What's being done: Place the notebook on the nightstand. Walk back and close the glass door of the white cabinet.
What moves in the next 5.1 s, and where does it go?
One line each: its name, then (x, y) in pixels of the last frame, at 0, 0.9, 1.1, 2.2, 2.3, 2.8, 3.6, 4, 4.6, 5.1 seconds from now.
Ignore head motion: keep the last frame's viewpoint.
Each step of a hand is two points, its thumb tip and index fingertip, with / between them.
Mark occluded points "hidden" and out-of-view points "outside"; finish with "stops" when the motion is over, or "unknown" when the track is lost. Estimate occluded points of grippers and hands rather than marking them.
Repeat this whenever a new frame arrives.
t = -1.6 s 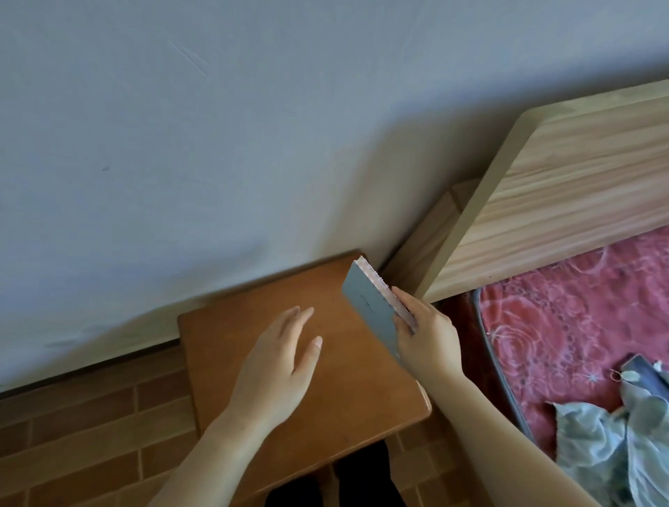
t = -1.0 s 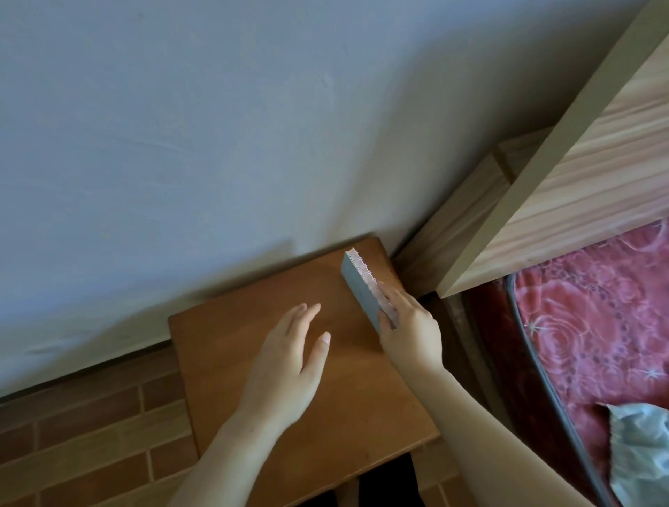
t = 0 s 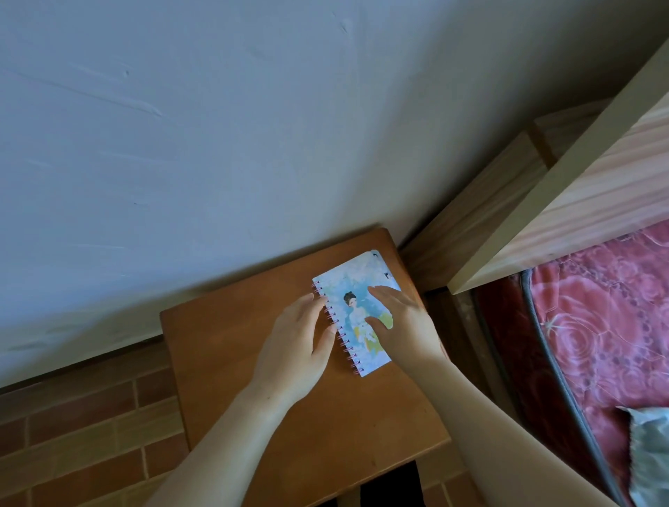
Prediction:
illustrated spiral notebook: (363, 310) (356, 292) (359, 294) (351, 277) (352, 278) (356, 277) (361, 289) stops
left hand: (333, 321)/(326, 288) (352, 325)/(350, 287) (354, 336)/(348, 294) (354, 329)/(355, 290) (353, 330)/(356, 291) (365, 319)/(367, 282) (340, 473)/(320, 271) unknown
right hand: (367, 313)/(369, 284) (361, 319)/(367, 276) (379, 336)/(374, 287) (386, 318)/(371, 278) (385, 318)/(372, 279) (387, 317)/(385, 272) outside/(525, 309) unknown

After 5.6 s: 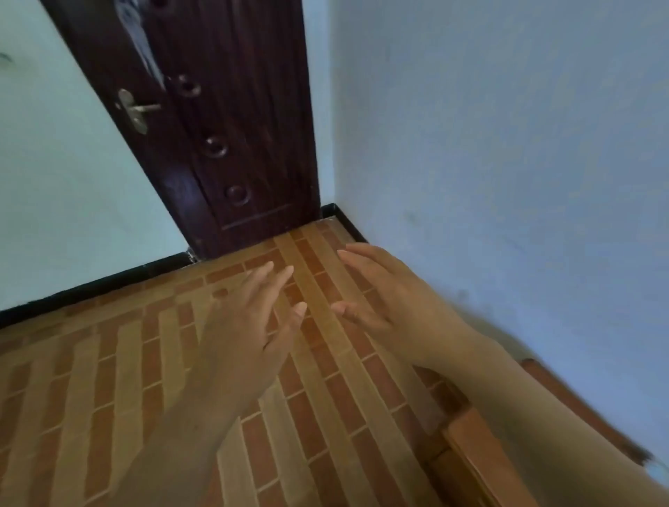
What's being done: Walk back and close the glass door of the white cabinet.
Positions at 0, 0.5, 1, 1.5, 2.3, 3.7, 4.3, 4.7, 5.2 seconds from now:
left hand: (303, 302)/(293, 262) outside outside outside outside outside outside outside outside
right hand: (331, 300)/(336, 245) (10, 324)/(15, 269) outside outside outside outside outside outside outside

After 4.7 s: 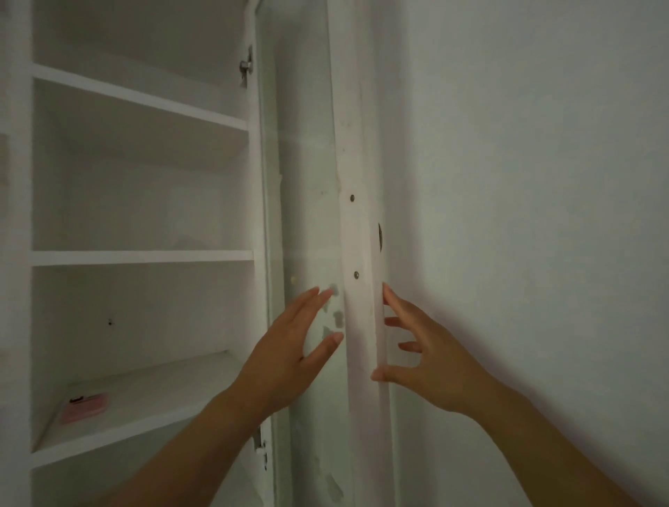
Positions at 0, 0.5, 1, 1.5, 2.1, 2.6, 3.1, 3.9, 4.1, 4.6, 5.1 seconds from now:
white-framed glass cabinet door: (319, 238) (281, 232) (119, 221) (31, 235) (69, 250) (122, 251) (146, 254) (156, 261) (157, 259) stops
left hand: (343, 335)/(334, 287) (290, 337)/(285, 286) (97, 324)/(113, 258) (6, 339)/(12, 272) outside (26, 331)/outside (66, 358)/(29, 305) (60, 361)/(30, 316) (59, 374)/(32, 328) (64, 373)/(31, 324) (64, 376)/(38, 322)
right hand: (365, 375)/(381, 283) (309, 393)/(337, 288) (80, 429)/(141, 308) (43, 427)/(98, 337) (39, 402)/(93, 315) (100, 376)/(133, 304) (104, 379)/(134, 308) (106, 372)/(134, 315) (103, 385)/(130, 334) (108, 393)/(129, 333) (107, 390)/(128, 331)

